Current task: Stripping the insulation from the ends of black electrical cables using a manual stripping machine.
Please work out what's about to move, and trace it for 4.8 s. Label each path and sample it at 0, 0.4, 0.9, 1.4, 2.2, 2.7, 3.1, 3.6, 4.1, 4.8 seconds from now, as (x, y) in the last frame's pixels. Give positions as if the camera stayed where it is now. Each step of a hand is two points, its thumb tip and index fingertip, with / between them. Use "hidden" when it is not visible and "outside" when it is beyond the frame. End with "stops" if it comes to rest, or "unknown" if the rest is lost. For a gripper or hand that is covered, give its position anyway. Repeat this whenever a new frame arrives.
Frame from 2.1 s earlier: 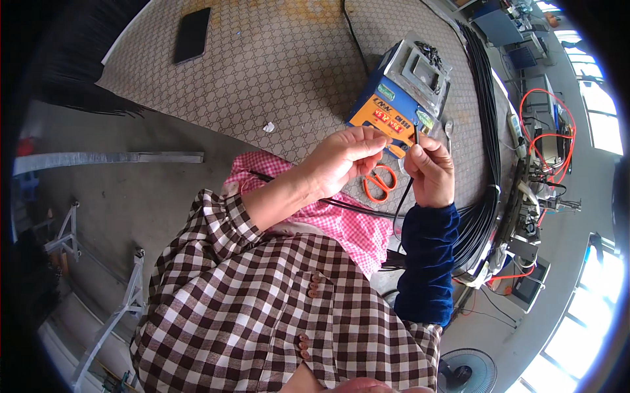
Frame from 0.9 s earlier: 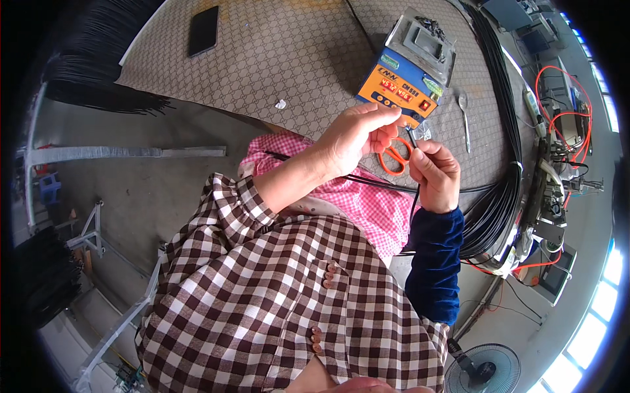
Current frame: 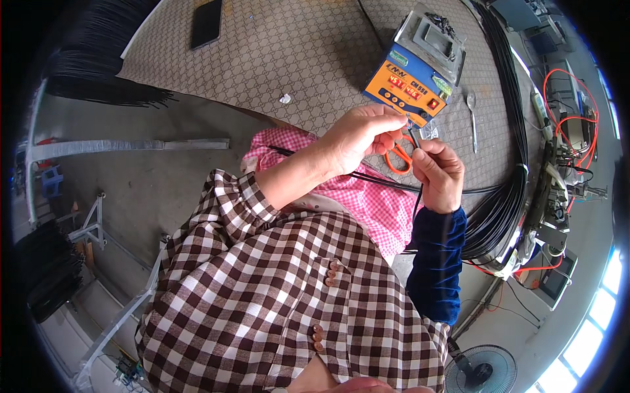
black electrical cable: (418, 198) (419, 199) (416, 198) (418, 188) (439, 175) (452, 163) (452, 162) (452, 162) (447, 242) hidden
left hand: (402, 115)/(402, 127) (400, 111)/(403, 116) (396, 118)/(397, 112) (401, 114)/(400, 113) (406, 99)/(408, 101) (393, 115)/(394, 111) (389, 114)/(392, 111) (390, 116)/(392, 112) (374, 127)/(375, 121) (341, 171)/(344, 167)
right hand: (419, 153)/(420, 146) (420, 152)/(419, 144) (415, 147)/(415, 141) (422, 140)/(425, 133) (439, 118)/(443, 112) (461, 69)/(463, 66) (457, 68)/(458, 65) (459, 68)/(460, 65) (445, 215)/(441, 215) (400, 198)/(400, 194)

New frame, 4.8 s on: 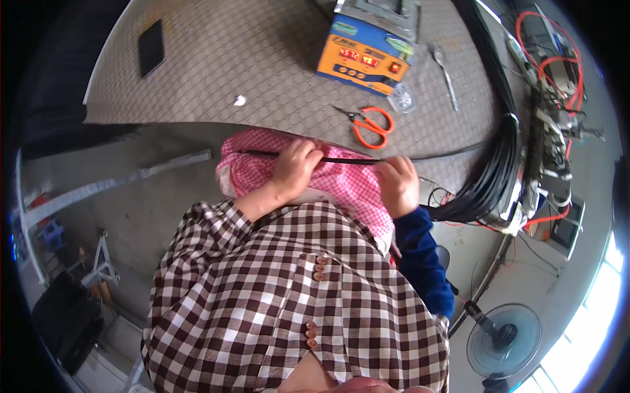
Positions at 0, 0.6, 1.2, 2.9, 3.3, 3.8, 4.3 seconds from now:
black electrical cable: (349, 162) (333, 200) (339, 190) (376, 192) (377, 208) (369, 208) (380, 205)
left hand: (316, 159)/(319, 154) (282, 192)/(283, 184) (310, 169)/(319, 176) (352, 147)/(360, 149) (358, 160)/(363, 161) (358, 153)/(371, 151) (352, 155)/(356, 146)
right hand: (383, 173)/(382, 168) (363, 215)/(366, 206) (351, 193)/(349, 185) (382, 185)/(370, 194) (365, 179)/(362, 175) (372, 173)/(362, 174) (368, 173)/(368, 169)

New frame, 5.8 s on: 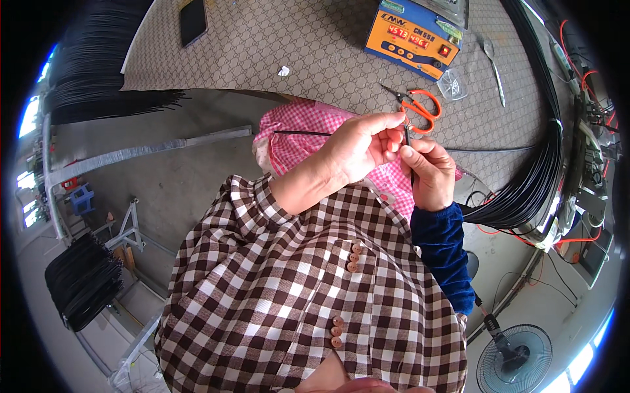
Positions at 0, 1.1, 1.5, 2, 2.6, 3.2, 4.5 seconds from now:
black electrical cable: (412, 182) (415, 188) (414, 190) (412, 192) (461, 180) (479, 196) (485, 164)
left hand: (393, 109)/(398, 126) (394, 108)/(407, 120) (395, 110)/(407, 120) (396, 111)/(409, 122) (388, 115)/(401, 120) (384, 122)/(394, 126) (394, 107)/(404, 112)
right hand: (408, 150)/(410, 144) (420, 146)/(411, 138) (421, 146)/(410, 139) (422, 146)/(407, 142) (465, 118)/(462, 114) (474, 99)/(477, 101) (485, 101)/(478, 102)

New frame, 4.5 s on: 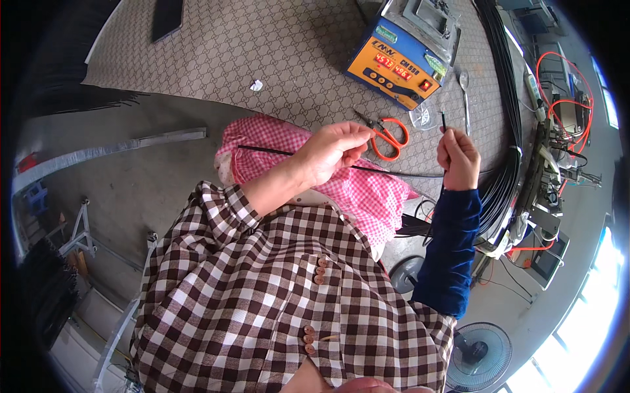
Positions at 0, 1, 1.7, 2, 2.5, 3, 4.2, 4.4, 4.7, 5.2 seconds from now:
black electrical cable: (442, 187) (417, 176) (447, 187) (458, 170) (464, 170) (476, 170) (481, 172) stops
left hand: (364, 133)/(372, 137) (404, 94)/(412, 111) (385, 87)/(398, 102) (374, 91)/(388, 104) (375, 94)/(389, 108) (379, 92)/(394, 110) (387, 100)/(401, 119) stops
right hand: (449, 131)/(442, 130) (427, 123)/(417, 121) (457, 75)/(452, 72) (459, 45)/(458, 45) (459, 45)/(462, 47) (470, 38)/(474, 40) (495, 43)/(497, 41) (495, 39)/(498, 37) (489, 36)/(492, 37) unknown

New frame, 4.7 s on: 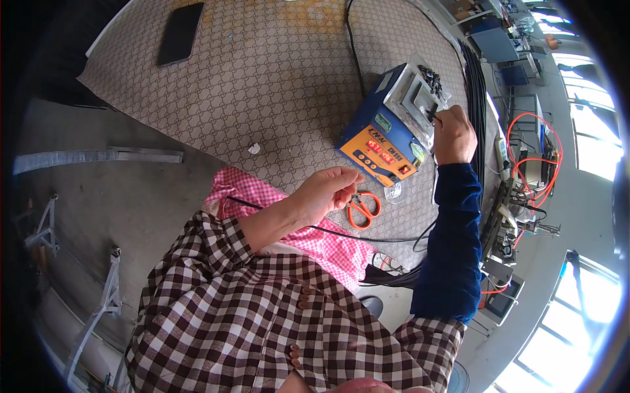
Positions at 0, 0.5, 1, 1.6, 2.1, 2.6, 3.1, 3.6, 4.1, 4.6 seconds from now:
black electrical cable: (426, 230) (424, 227) (421, 224) (421, 226) (427, 230) (427, 229) (391, 220) (375, 222) (373, 220) (369, 222)
left hand: (353, 170)/(361, 183) (355, 170)/(363, 182) (357, 170)/(365, 179) (361, 169)/(366, 178) (358, 169)/(366, 178) (357, 169)/(365, 178) (367, 163)/(373, 169) (371, 156)/(380, 168) (365, 154)/(372, 168) (362, 164)/(373, 163)

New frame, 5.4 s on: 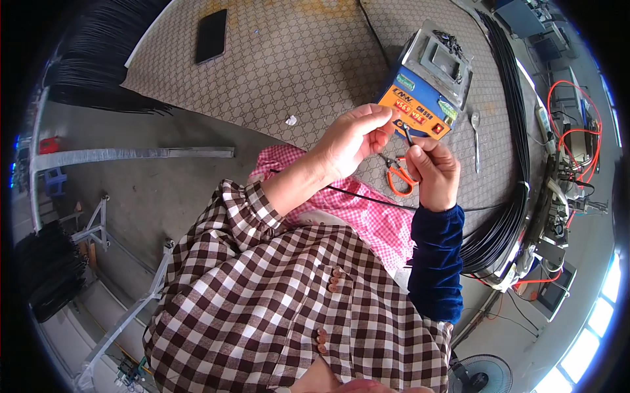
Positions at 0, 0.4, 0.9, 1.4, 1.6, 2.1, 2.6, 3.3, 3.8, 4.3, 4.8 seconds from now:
black electrical cable: (415, 172) (419, 183) (423, 196) (459, 207) (463, 201) (465, 193) (465, 194) (453, 183) (435, 184) (396, 179) (375, 183)
left hand: (384, 108)/(397, 117) (392, 114)/(401, 126) (398, 118)/(404, 130) (391, 120)/(400, 130) (392, 122)/(398, 133) stops
right hand: (414, 149)/(412, 142) (418, 150)/(411, 144) (426, 148)/(420, 137) (471, 92)/(469, 89) (472, 79)/(471, 77) (468, 76)/(468, 74) (469, 75)/(468, 73) (464, 90)/(458, 88) (449, 106)/(446, 106) (407, 136)/(409, 135) (405, 174)/(403, 162)

